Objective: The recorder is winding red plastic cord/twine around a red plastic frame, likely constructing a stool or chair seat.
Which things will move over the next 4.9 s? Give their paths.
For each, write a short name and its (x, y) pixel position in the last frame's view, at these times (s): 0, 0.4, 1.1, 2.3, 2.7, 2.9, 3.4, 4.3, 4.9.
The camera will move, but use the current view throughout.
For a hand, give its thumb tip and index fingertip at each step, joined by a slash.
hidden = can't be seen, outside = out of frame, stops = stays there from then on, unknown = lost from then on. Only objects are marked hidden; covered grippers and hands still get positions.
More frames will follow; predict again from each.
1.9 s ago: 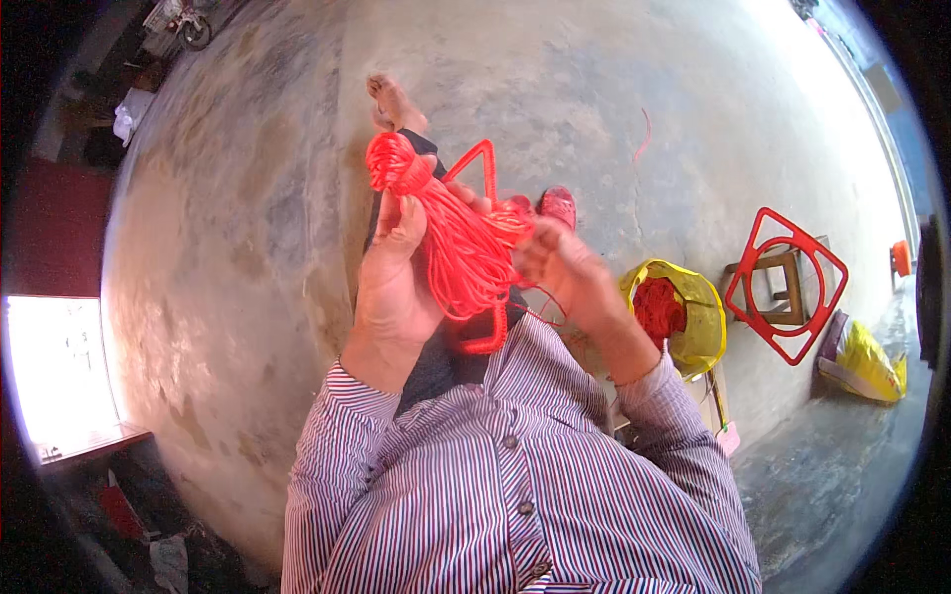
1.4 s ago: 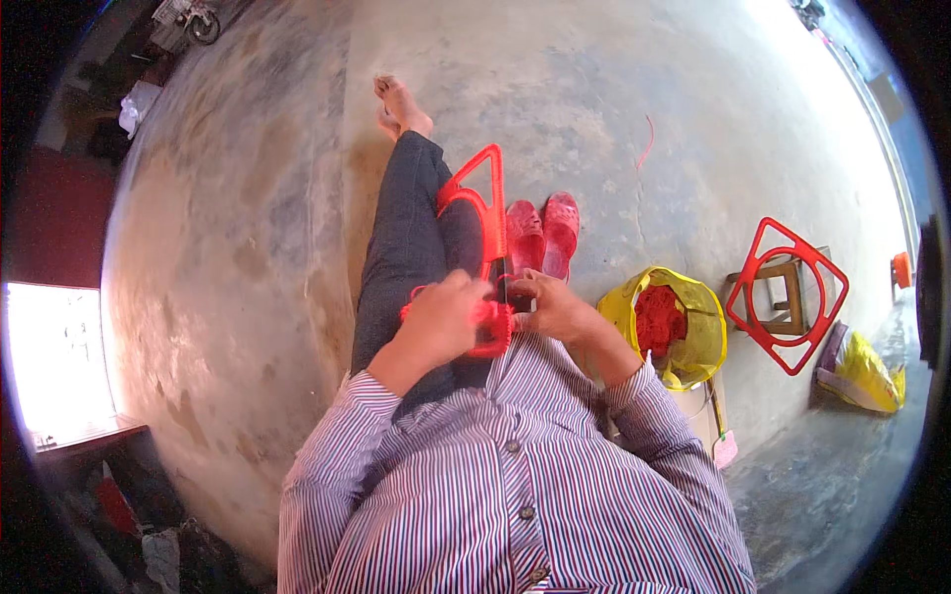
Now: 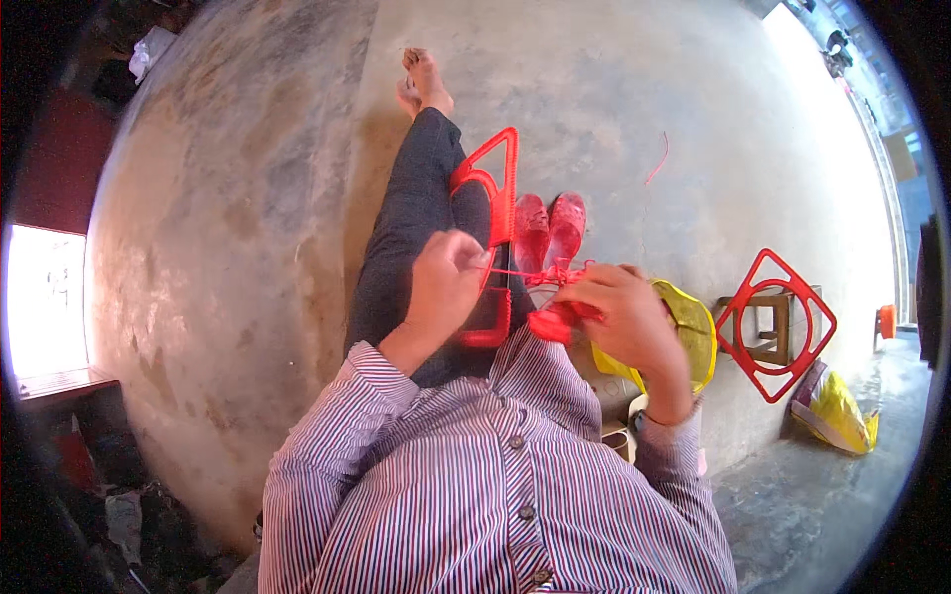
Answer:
bundle of red cord: (562, 315) (512, 290) (731, 336) (484, 302) (618, 258) (744, 343) (564, 304) (604, 340) (526, 292)
red plastic frame partly wrapped in cord: (496, 235) (496, 235) (508, 236) (503, 235) (506, 237) (508, 240) (514, 245) (516, 237) (516, 237)
left hand: (485, 257)/(476, 253) (472, 250)/(470, 252) (511, 258)/(505, 245) (459, 301)/(481, 284) (494, 269)/(500, 236) (507, 291)/(514, 251) (510, 299)/(514, 255) (510, 251)/(502, 250) (504, 245)/(506, 252)
right hand: (579, 319)/(573, 299) (517, 297)/(520, 264) (765, 313)/(748, 281) (518, 311)/(515, 279) (650, 286)/(638, 246) (774, 339)/(764, 311) (547, 298)/(541, 270) (608, 353)/(600, 321) (523, 316)/(538, 266)

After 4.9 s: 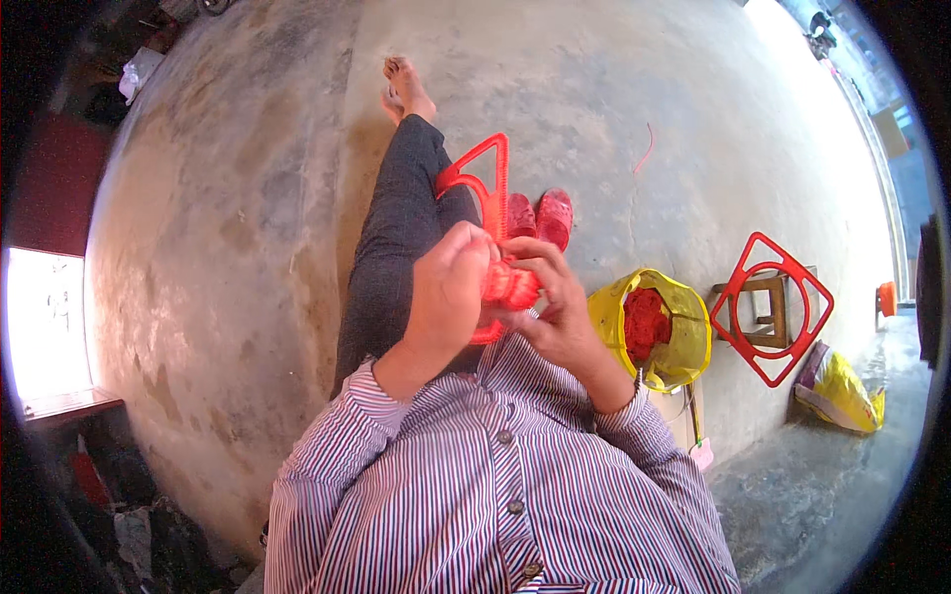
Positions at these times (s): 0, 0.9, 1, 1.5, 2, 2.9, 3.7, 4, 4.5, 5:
bundle of red cord: (505, 287) (640, 331) (562, 352) (460, 307) (634, 292) (619, 331) (501, 261) (584, 244) (743, 347) (535, 300)
red plastic frame partly wrapped in cord: (489, 220) (489, 220) (489, 220) (486, 237) (486, 237) (490, 233) (481, 224) (488, 234) (490, 239) (491, 230)
left hand: (479, 242)/(482, 249) (534, 317)/(532, 281) (558, 339)/(559, 302) (452, 310)/(463, 290) (483, 274)/(493, 254) (502, 282)/(505, 251) (488, 266)/(484, 259) (476, 249)/(482, 249) (497, 261)/(488, 243) (540, 313)/(540, 256)
right hand: (504, 311)/(516, 260) (654, 327)/(624, 312) (571, 347)/(538, 334) (503, 300)/(500, 273) (676, 276)/(659, 245) (626, 337)/(593, 299) (502, 295)/(505, 258) (621, 241)/(607, 220) (767, 312)/(740, 291) (592, 307)/(527, 296)

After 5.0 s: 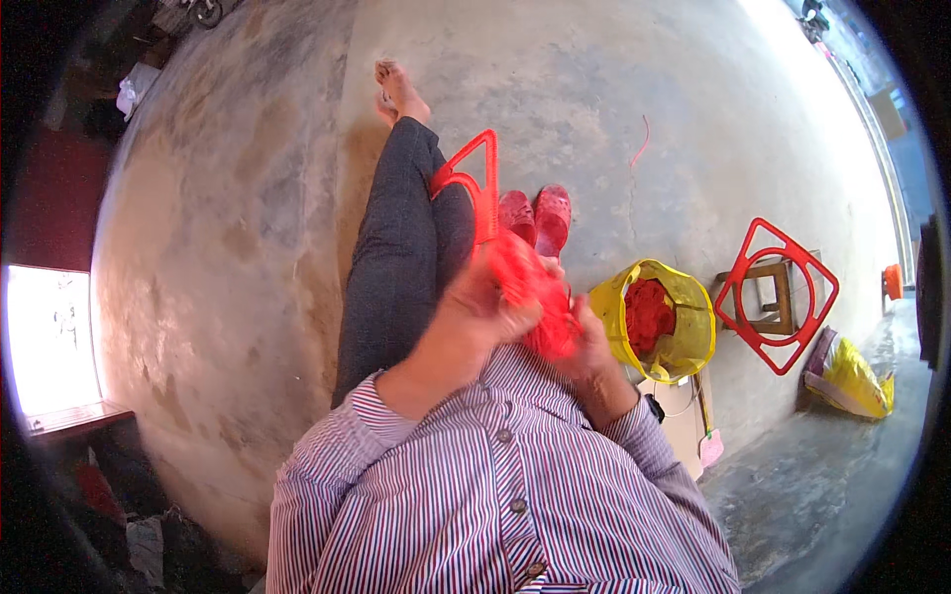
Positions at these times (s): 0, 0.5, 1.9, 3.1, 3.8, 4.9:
bundle of red cord: (530, 294) (472, 312) (530, 300) (512, 267) (508, 279) (494, 298)
left hand: (534, 306)/(533, 250) (472, 298)/(479, 276) (448, 251)/(441, 259) (463, 288)/(459, 295) (406, 237)/(413, 245) (464, 266)/(468, 285)
right hand: (589, 299)/(524, 291) (504, 310)/(497, 274) (545, 305)/(540, 284) (526, 268)/(521, 239) (520, 295)/(526, 282) (517, 311)/(513, 282)

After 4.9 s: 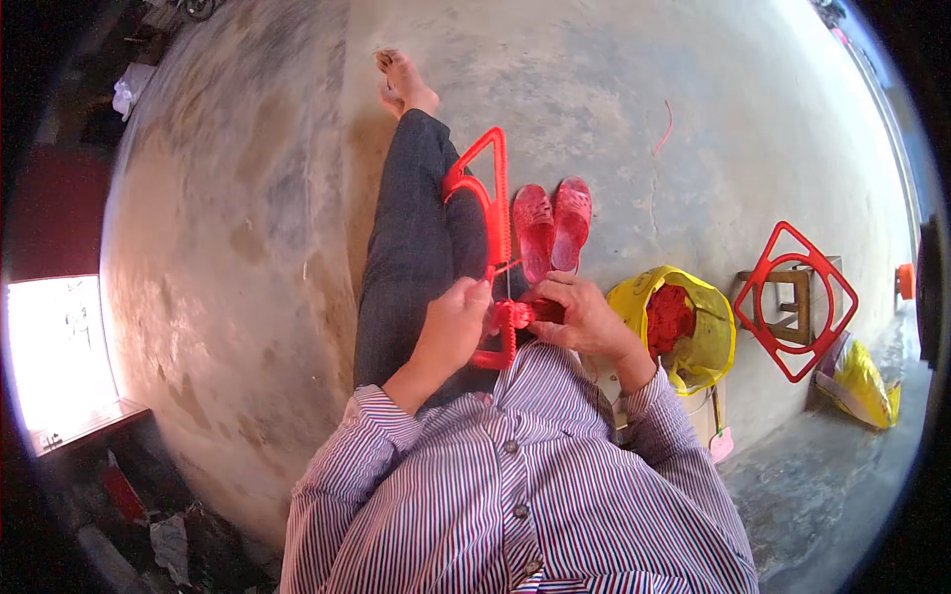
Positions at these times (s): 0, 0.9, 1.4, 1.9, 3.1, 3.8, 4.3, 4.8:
bundle of red cord: (513, 315) (508, 308) (736, 296) (624, 301) (573, 320) (473, 321) (539, 278) (753, 338)
red plastic frame partly wrapped in cord: (495, 245) (495, 245) (501, 249) (503, 245) (532, 235) (493, 239) stops
left hand: (481, 284)/(486, 300) (473, 288)/(467, 281) (504, 276)/(494, 260) (500, 273)/(509, 262) (576, 335)/(576, 281) (449, 323)/(462, 305) (490, 296)/(492, 273) (501, 284)/(516, 259)
right hand: (537, 328)/(532, 298) (507, 334)/(515, 282) (767, 264)/(758, 259) (614, 293)/(613, 282) (564, 309)/(550, 266) (509, 315)/(501, 289) (563, 286)/(566, 251) (781, 331)/(775, 297)

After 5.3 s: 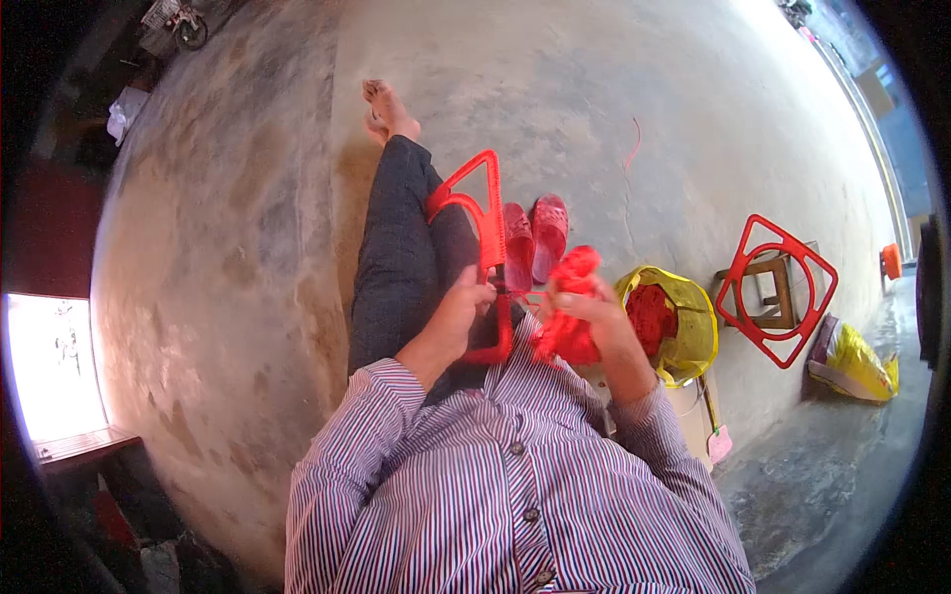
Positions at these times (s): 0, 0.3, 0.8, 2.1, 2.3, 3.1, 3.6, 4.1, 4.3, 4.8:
bundle of red cord: (569, 307) (590, 352) (535, 308) (774, 333) (706, 322) (477, 305) (649, 263) (543, 329) (565, 334) (835, 277)
left hand: (490, 291)/(496, 275) (493, 287)/(496, 271) (462, 263)/(452, 273) (484, 278)/(488, 271) (491, 281)/(478, 266) (470, 317)/(469, 299) (490, 278)/(499, 264) (498, 302)/(505, 283) (499, 297)/(504, 283) (539, 319)/(548, 291)
right hand: (554, 302)/(545, 290) (582, 359)/(576, 334) (545, 315)/(541, 296) (788, 313)/(775, 316) (725, 305)/(705, 299) (509, 312)/(504, 281) (685, 234)/(667, 217) (539, 315)/(525, 303) (554, 328)/(540, 317) (866, 260)/(848, 234)

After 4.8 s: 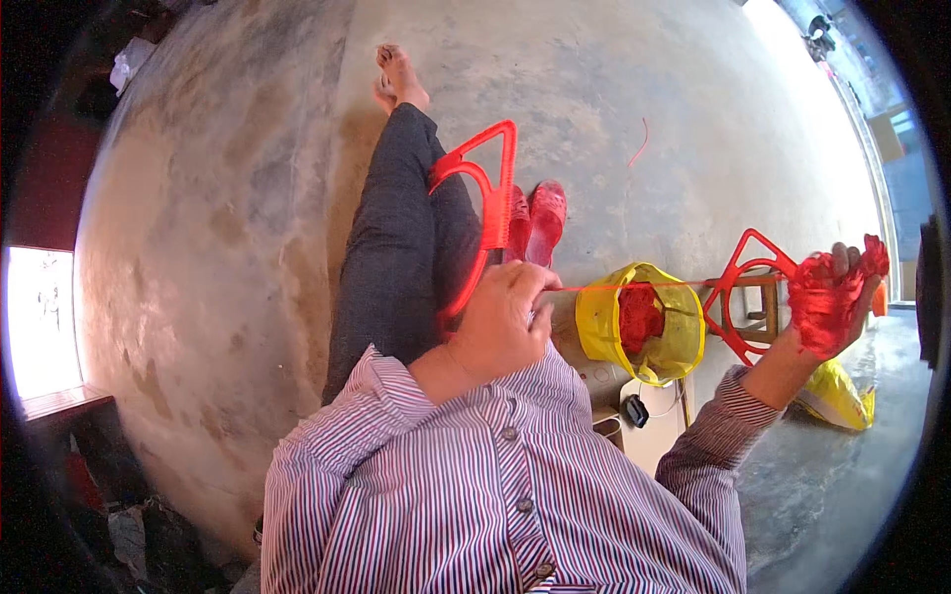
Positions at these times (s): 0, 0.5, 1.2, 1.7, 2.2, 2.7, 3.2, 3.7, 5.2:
bundle of red cord: (831, 296) (493, 298) (686, 263) (765, 344) (523, 320) (324, 228) (486, 282) (613, 277) (687, 407)
red plastic frame partly wrapped in cord: (490, 232) (490, 234) (499, 237) (497, 239) (522, 225) (522, 225) (522, 225) (496, 235) (499, 222)
left hand: (538, 301)/(550, 274) (475, 278)/(461, 291) (482, 242)/(483, 237) (497, 265)/(493, 250) (536, 339)/(534, 279) (309, 224)/(311, 197) (458, 282)/(459, 263) (486, 269)/(494, 243) (521, 262)/(524, 230)
right hand: (862, 284)/(848, 257) (506, 311)/(502, 288) (722, 238)/(689, 217) (794, 333)/(779, 316) (548, 337)/(496, 326) (540, 284)/(525, 274) (496, 300)/(505, 266) (662, 295)/(654, 267) (720, 421)/(676, 375)

